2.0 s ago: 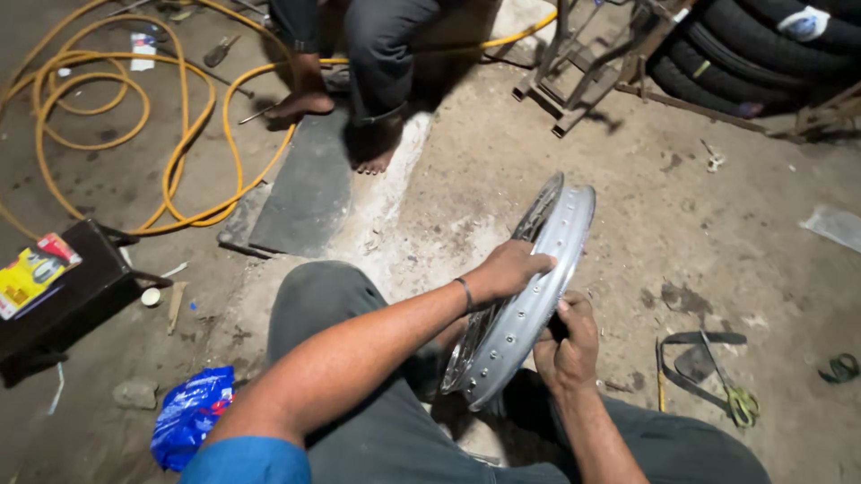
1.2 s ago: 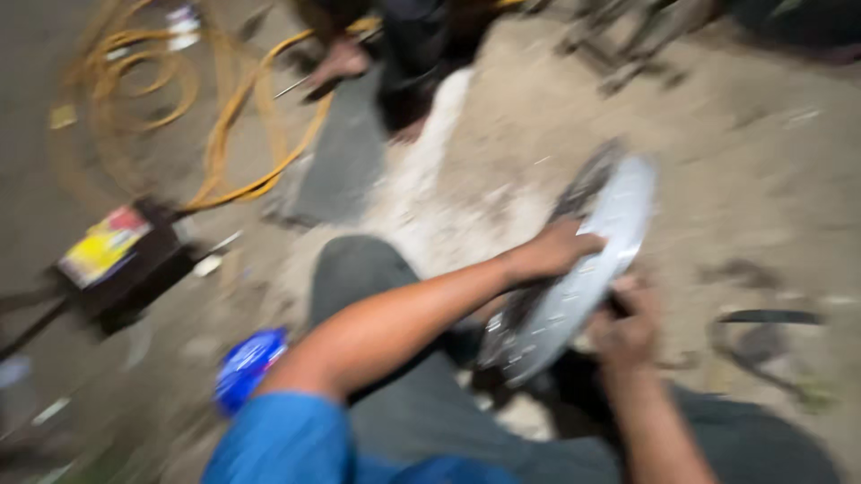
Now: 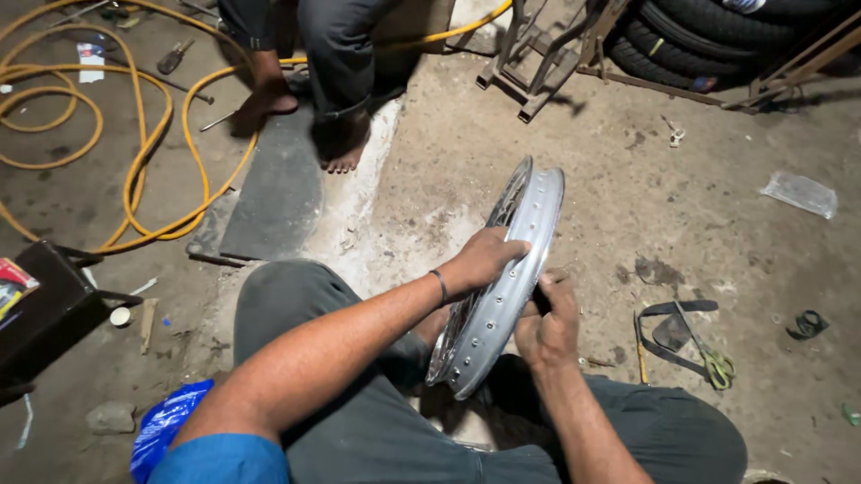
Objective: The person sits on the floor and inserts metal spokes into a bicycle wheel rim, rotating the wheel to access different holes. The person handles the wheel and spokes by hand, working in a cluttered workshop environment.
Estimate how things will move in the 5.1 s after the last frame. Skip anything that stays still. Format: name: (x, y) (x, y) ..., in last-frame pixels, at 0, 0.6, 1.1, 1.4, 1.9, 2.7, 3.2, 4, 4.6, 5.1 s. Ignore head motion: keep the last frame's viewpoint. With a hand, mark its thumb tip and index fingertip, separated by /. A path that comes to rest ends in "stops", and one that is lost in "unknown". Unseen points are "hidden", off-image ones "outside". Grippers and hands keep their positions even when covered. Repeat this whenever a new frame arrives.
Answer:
small metal spoke wrench: (543, 285) (542, 284) (540, 284) (539, 283) (588, 254) (582, 256) hidden hidden (612, 301) (546, 292)
left hand: (526, 247)/(522, 257) (528, 249)/(517, 261) (536, 254)/(526, 265) (521, 244)/(515, 253) (534, 258)/(526, 230) (522, 250)/(527, 253) (530, 258)/(538, 245) stops
right hand: (546, 277)/(546, 277) (545, 259)/(540, 255) (547, 241)/(538, 236) (541, 285)/(540, 282) (569, 254)/(564, 255) (570, 254)/(566, 255) (554, 272)/(571, 237) (546, 271)/(557, 243) (579, 277)/(587, 263) (528, 275)/(543, 247)

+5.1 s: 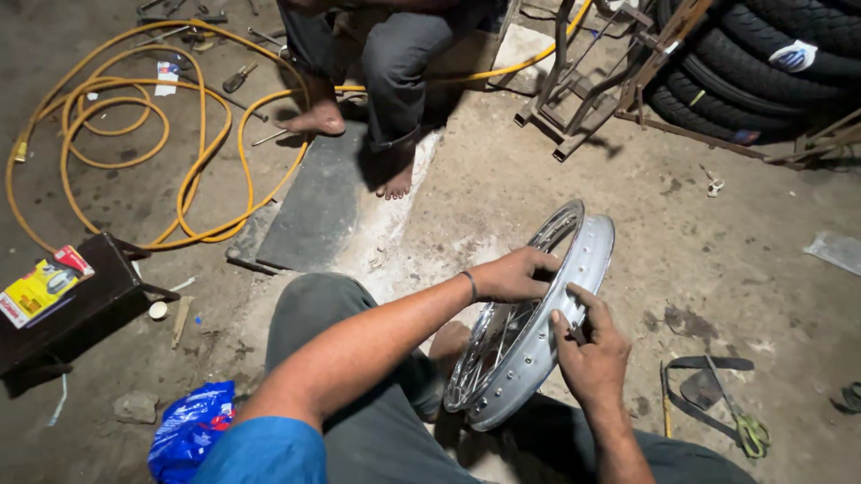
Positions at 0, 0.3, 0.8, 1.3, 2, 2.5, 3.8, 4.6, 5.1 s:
small metal spoke wrench: (574, 332) (575, 332) (578, 331) (576, 333) (600, 291) (598, 294) (599, 298) (597, 303) (607, 303)
right hand: (557, 313)/(574, 287) (557, 314)/(572, 289) (557, 314)/(573, 286) (557, 314)/(575, 287) (570, 292)/(577, 287) (571, 295)/(574, 288) (570, 292)/(576, 283) (574, 293)/(578, 283) (583, 291)/(585, 280)

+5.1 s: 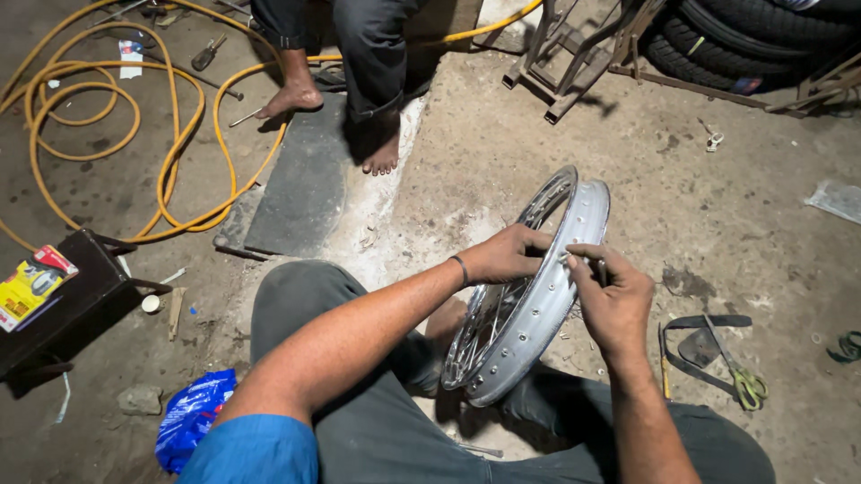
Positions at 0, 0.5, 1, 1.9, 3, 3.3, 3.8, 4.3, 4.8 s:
silver spoked wheel rim: (526, 288) (530, 286) (531, 286) (529, 276) (515, 268) (511, 262) (518, 266) (513, 262) (524, 268)
small metal spoke wrench: (600, 272) hidden hidden hidden (558, 269) (541, 270) (543, 273) (546, 275) (549, 278)
left hand: (556, 266)/(566, 255) (561, 249)/(553, 259) (563, 290)/(563, 284) (558, 269)/(559, 260) (538, 243)/(540, 261) (529, 232)/(528, 250) (543, 246)/(546, 259) (530, 234)/(528, 249) (550, 251)/(550, 262)
right hand: (574, 261)/(576, 249) (601, 262)/(606, 263) (576, 267)/(589, 265) (576, 281)/(582, 268) (574, 255)/(561, 256) (553, 272)/(546, 263) (562, 243)/(557, 241) (555, 271)/(561, 270) (570, 235)/(563, 232)

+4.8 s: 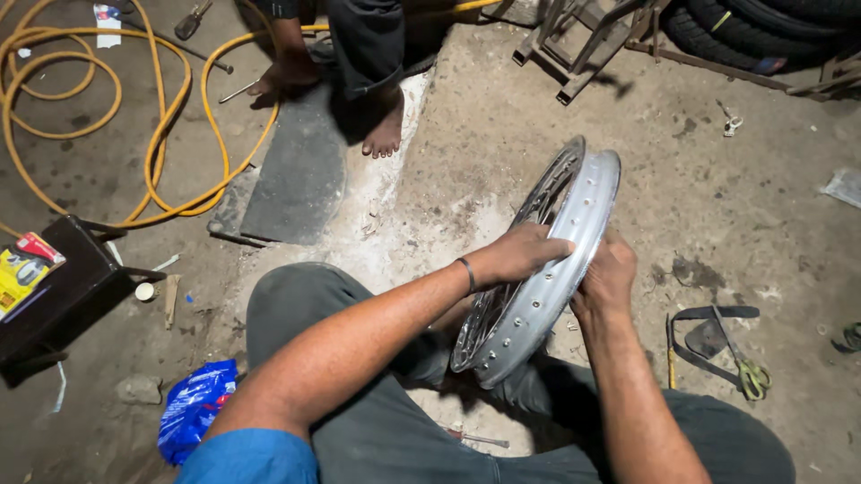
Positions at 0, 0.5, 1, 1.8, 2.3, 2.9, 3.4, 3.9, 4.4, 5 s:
silver spoked wheel rim: (538, 262) (534, 263) (533, 258) (535, 259) (533, 281) (530, 282) (530, 284) (517, 315) (513, 317) (534, 299)
left hand: (567, 246)/(565, 256) (562, 243)/(562, 258) (547, 230)/(548, 247) (558, 231)/(549, 232) (550, 229)/(543, 232) (563, 230)/(549, 226) (545, 236)/(562, 246) (549, 260)/(558, 252) (555, 263)/(565, 246) (511, 206)/(512, 200)
right hand: (589, 229)/(581, 226) (589, 238)/(580, 231) (572, 273)/(575, 269) (535, 256)/(539, 239) (540, 261)/(550, 245) (552, 264)/(551, 248) (575, 319)/(583, 322) (520, 372)/(522, 371) (535, 363)/(532, 361) (636, 297)/(603, 309)

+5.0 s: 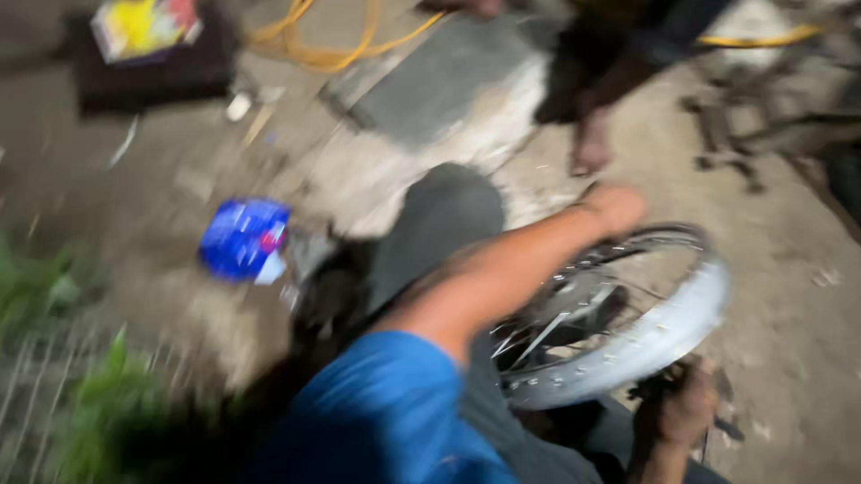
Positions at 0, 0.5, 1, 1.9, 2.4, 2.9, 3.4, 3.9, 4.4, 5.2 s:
silver spoked wheel rim: (605, 317) (634, 311) (628, 319) (600, 315) (605, 311) (606, 316) stops
left hand: (641, 229)/(642, 225) (633, 226)/(637, 225) (638, 257)/(647, 258) (654, 304)/(658, 298) (650, 302)/(659, 296) (649, 299)/(656, 295) (649, 298)/(655, 294) (653, 297)/(661, 290) (643, 303)/(654, 294) (655, 298)/(662, 294)
right hand: (711, 367)/(666, 360) (714, 332)/(695, 305) (768, 326)/(782, 305) (685, 304)/(688, 290) (680, 301)/(687, 287) (684, 301)/(690, 287) (678, 304)/(684, 286) (680, 305)/(686, 286) (667, 312)/(683, 300) (698, 314)/(721, 297)

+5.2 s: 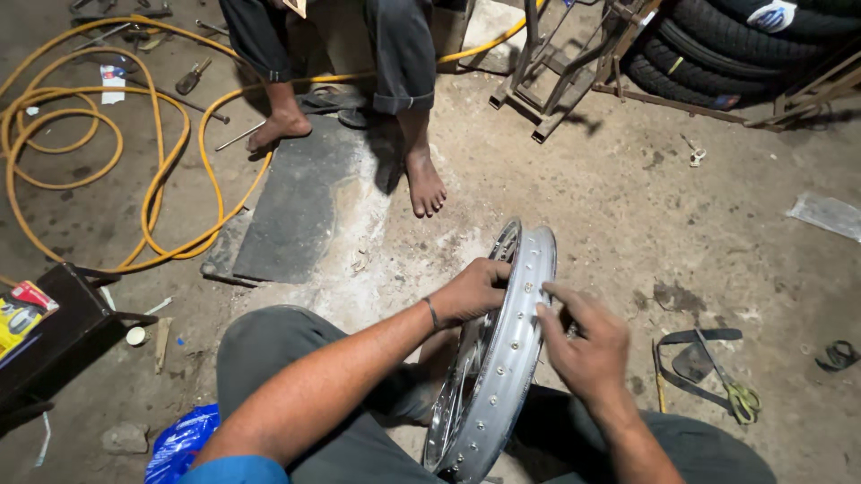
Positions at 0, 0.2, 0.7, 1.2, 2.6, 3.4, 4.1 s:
left hand: (529, 300)/(537, 289) (529, 302)/(536, 290) (523, 299)/(533, 284) (516, 282)/(522, 269) (519, 288)/(519, 274) (525, 290)/(518, 274) (527, 275)/(519, 269)
right hand: (546, 307)/(550, 282) (536, 306)/(538, 282) (535, 304)/(536, 281) (570, 295)/(578, 273) (507, 307)/(510, 285) (506, 300)/(506, 289) (518, 300)/(516, 294)

